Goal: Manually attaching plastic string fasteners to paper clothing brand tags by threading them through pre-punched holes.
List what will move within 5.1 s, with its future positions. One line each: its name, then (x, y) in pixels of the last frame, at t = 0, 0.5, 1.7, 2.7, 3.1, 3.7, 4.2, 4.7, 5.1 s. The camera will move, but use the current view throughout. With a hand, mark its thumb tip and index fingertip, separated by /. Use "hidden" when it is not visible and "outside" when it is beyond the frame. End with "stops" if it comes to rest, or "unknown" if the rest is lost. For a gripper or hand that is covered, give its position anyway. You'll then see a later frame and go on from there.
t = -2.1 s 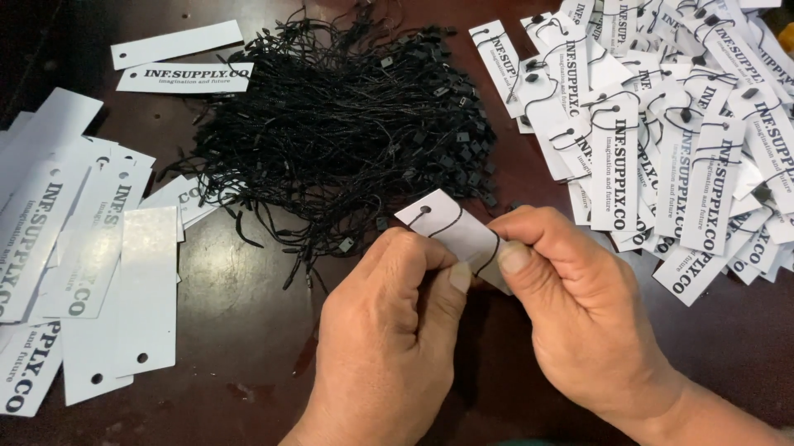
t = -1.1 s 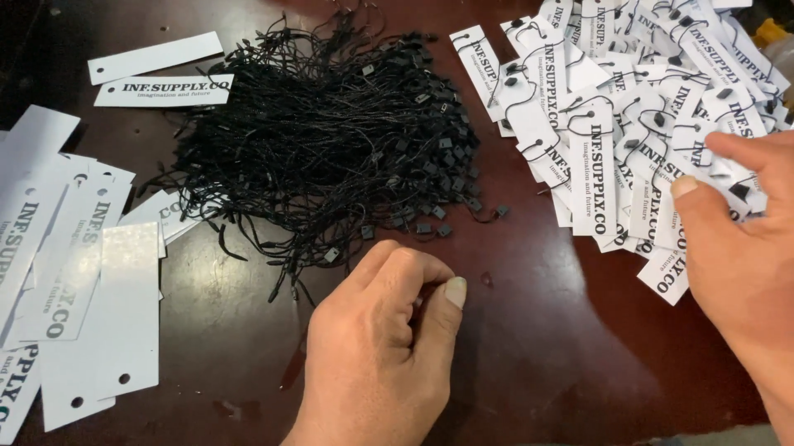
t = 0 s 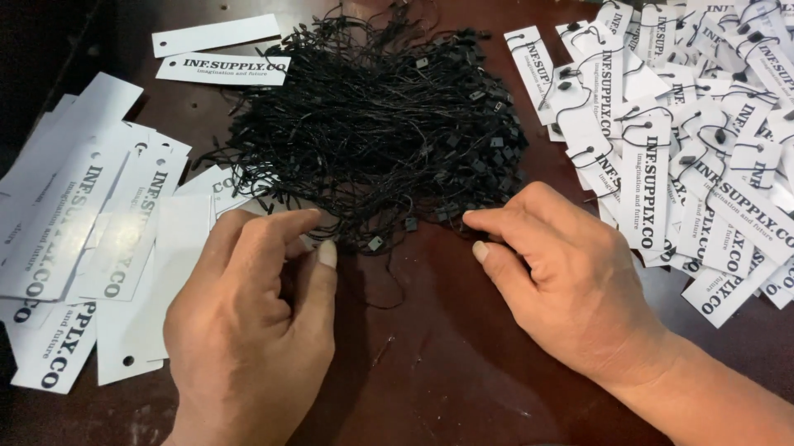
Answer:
black string fastener: (457, 225) (466, 231) (485, 209) (543, 185) (549, 179) (504, 203) (492, 227) (479, 253) (483, 256)
left hand: (321, 247)/(318, 219) (325, 249)/(323, 217) (322, 248)/(324, 233) (463, 191)/(452, 211) (456, 185)/(459, 182) (464, 196)/(454, 227) (449, 249)/(452, 265) (453, 267)/(462, 252) (462, 263)/(452, 270)
right hand: (483, 235)/(470, 215) (490, 227)/(492, 241) (513, 226)/(514, 221) (572, 185)/(561, 175) (589, 187)/(564, 178) (537, 205)/(526, 216) (505, 266)/(501, 194) (512, 257)/(490, 245) (502, 258)/(500, 260)

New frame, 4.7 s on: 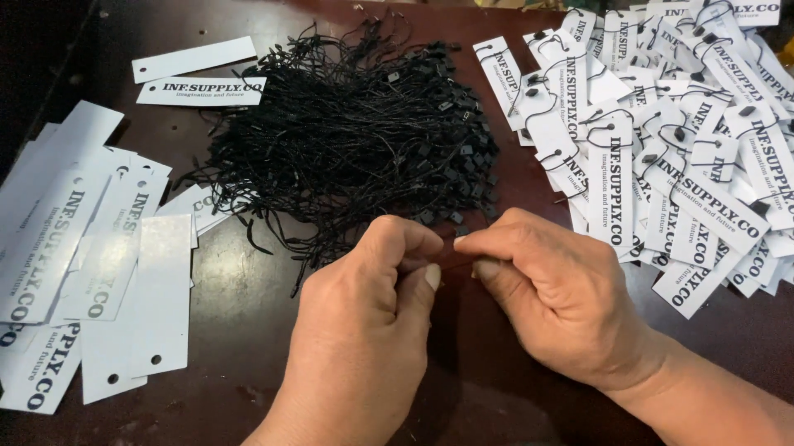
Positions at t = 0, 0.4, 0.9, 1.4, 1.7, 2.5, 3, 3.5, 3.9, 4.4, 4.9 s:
black string fastener: (449, 258) (454, 261) (452, 247) (458, 255) (452, 259) (449, 262) (451, 258) (451, 260) (451, 259) (467, 242) (483, 225)
white paper brand tag: (163, 294) (163, 294) (163, 294) (163, 294) (150, 276) (131, 248) (105, 246) (149, 241) (190, 236) (419, 259) (436, 257)
left hand: (426, 273)/(434, 258) (436, 268)/(427, 276) (448, 257)/(451, 208) (370, 256)/(370, 233) (240, 252)/(244, 228) (135, 227)/(83, 224) (103, 200)/(71, 214) unknown
right hand: (478, 260)/(457, 249) (469, 261)/(468, 264) (458, 275)/(459, 244) (461, 258)/(463, 251) (457, 262)/(459, 262) (456, 262)/(458, 264) (459, 258)/(459, 262) (460, 258)/(462, 265) (461, 257)/(462, 262) (489, 240)/(485, 243) (488, 228)/(486, 232)

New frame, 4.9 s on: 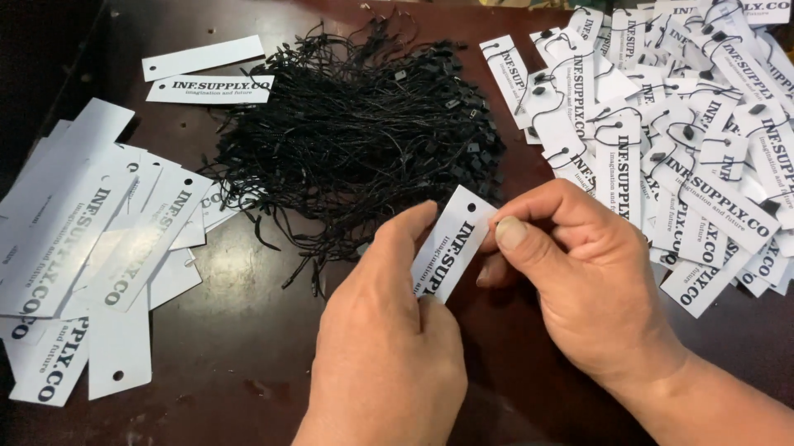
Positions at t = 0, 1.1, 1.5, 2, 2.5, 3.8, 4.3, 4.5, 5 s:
black string fastener: (493, 223) (487, 229) (486, 230) (484, 232) hidden (432, 251) (488, 207) (474, 224) (532, 228)
white paper brand tag: (447, 254) (469, 275) (471, 267) (470, 268) (513, 322) (501, 295) (540, 260) (545, 242) (575, 237)
left hand: (429, 306)/(434, 213) (476, 281)/(488, 218) (479, 296)/(495, 225) (486, 290)/(494, 237) (474, 253)/(476, 260) (381, 214)/(380, 232) (417, 263)/(442, 260) (409, 311)/(433, 296) (462, 289)/(436, 296)
right hand: (497, 226)/(495, 230) (491, 237)/(495, 230) (487, 229)/(497, 229) (484, 244)/(495, 235) (485, 246)/(478, 244) (481, 248)/(479, 254) (527, 220)/(533, 173) (545, 208)/(528, 193) (556, 230)/(555, 181)

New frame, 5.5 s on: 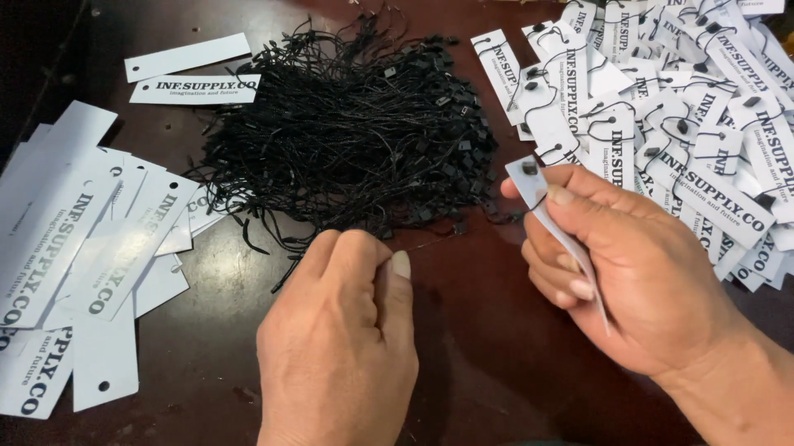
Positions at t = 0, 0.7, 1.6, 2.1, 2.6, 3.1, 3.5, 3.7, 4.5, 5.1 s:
black string fastener: (527, 211) (522, 209) (487, 227) (505, 216) (480, 214) (507, 210) (491, 204) (506, 215) (534, 239) (551, 241)
white paper brand tag: (564, 242) (540, 255) (524, 291) (520, 258) (521, 271) (514, 256) (514, 247) (518, 253) (541, 282) (556, 281)
left hand: (395, 258)/(382, 285) (434, 258)/(418, 281) (478, 245)/(464, 266) (472, 246)/(463, 267) (477, 239)/(472, 255) (494, 236)/(484, 252) (479, 240)/(471, 185) (499, 251)/(505, 190) (479, 295)/(500, 252) (545, 337)/(546, 288)
right hand: (557, 195)/(509, 197) (532, 221)/(487, 192) (504, 232)/(496, 230) (525, 228)/(516, 186) (522, 250)/(486, 228) (514, 247)/(523, 198) (515, 261)/(503, 221) (532, 257)/(522, 235) (516, 321)/(536, 269) (557, 323)/(583, 277)

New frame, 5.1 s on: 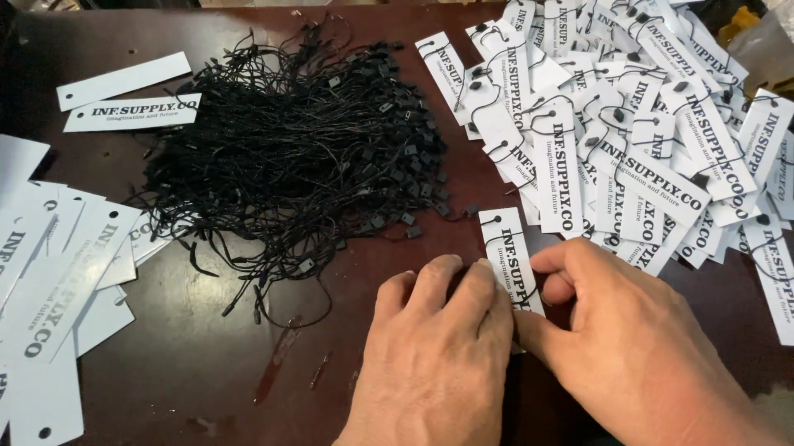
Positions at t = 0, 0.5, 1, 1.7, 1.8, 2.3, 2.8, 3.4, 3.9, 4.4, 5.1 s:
black string fastener: (501, 237) (566, 224) (573, 223) hidden hidden hidden hidden hidden (605, 266) stops
white paper brand tag: (512, 275) (594, 252) (603, 241) (555, 270) stops
left hand: (499, 333)/(499, 284) (567, 326)/(568, 297) (578, 315)/(587, 283) (329, 310)/(325, 276) (328, 312)/(325, 278) (327, 309)/(325, 279) (327, 309)/(328, 280) (322, 304)/(327, 279) (315, 312)/(329, 284) (322, 306)/(328, 286) (426, 223)/(439, 199)
right hand: (517, 317)/(539, 268) (619, 279)/(594, 269) (614, 263)/(601, 246) (444, 219)/(431, 187) (450, 216)/(439, 189) (450, 215)/(466, 221) (442, 221)/(465, 220) (463, 213)/(479, 227) (484, 212)/(485, 211) (445, 236)/(463, 191) (462, 216)/(465, 201)

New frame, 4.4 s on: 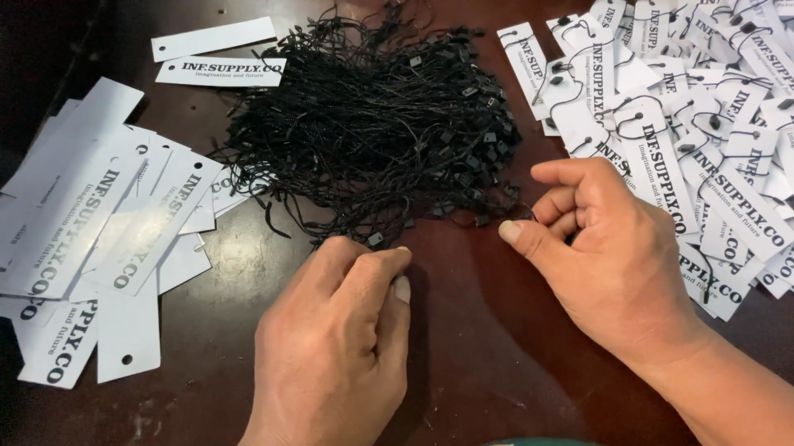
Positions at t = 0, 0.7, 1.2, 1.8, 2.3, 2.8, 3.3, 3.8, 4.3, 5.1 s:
black string fastener: (521, 211) (539, 193) (486, 186) (518, 241) (476, 262) (449, 281) (434, 276) (434, 273) (466, 241) (472, 227)
white paper brand tag: (158, 224) (158, 224) (158, 224) (158, 224) (158, 224) (158, 224) (189, 182) (169, 187) (394, 265) (460, 248)
left hand: (395, 278)/(403, 260) (507, 210)/(522, 188) (389, 140)/(387, 152) (475, 249)/(429, 288) (470, 275)/(447, 304) (443, 266)/(386, 333) (197, 195)/(149, 172) (184, 186)/(130, 192) (378, 277)/(374, 198) (462, 266)/(476, 225)
right hand: (513, 228)/(538, 185) (545, 207)/(554, 193) (570, 239)/(562, 231) (574, 261)/(556, 193) (479, 267)/(446, 242) (428, 285)/(432, 289) (440, 279)/(448, 291) (440, 274)/(449, 288) (472, 243)/(475, 254) (471, 233)/(477, 247)

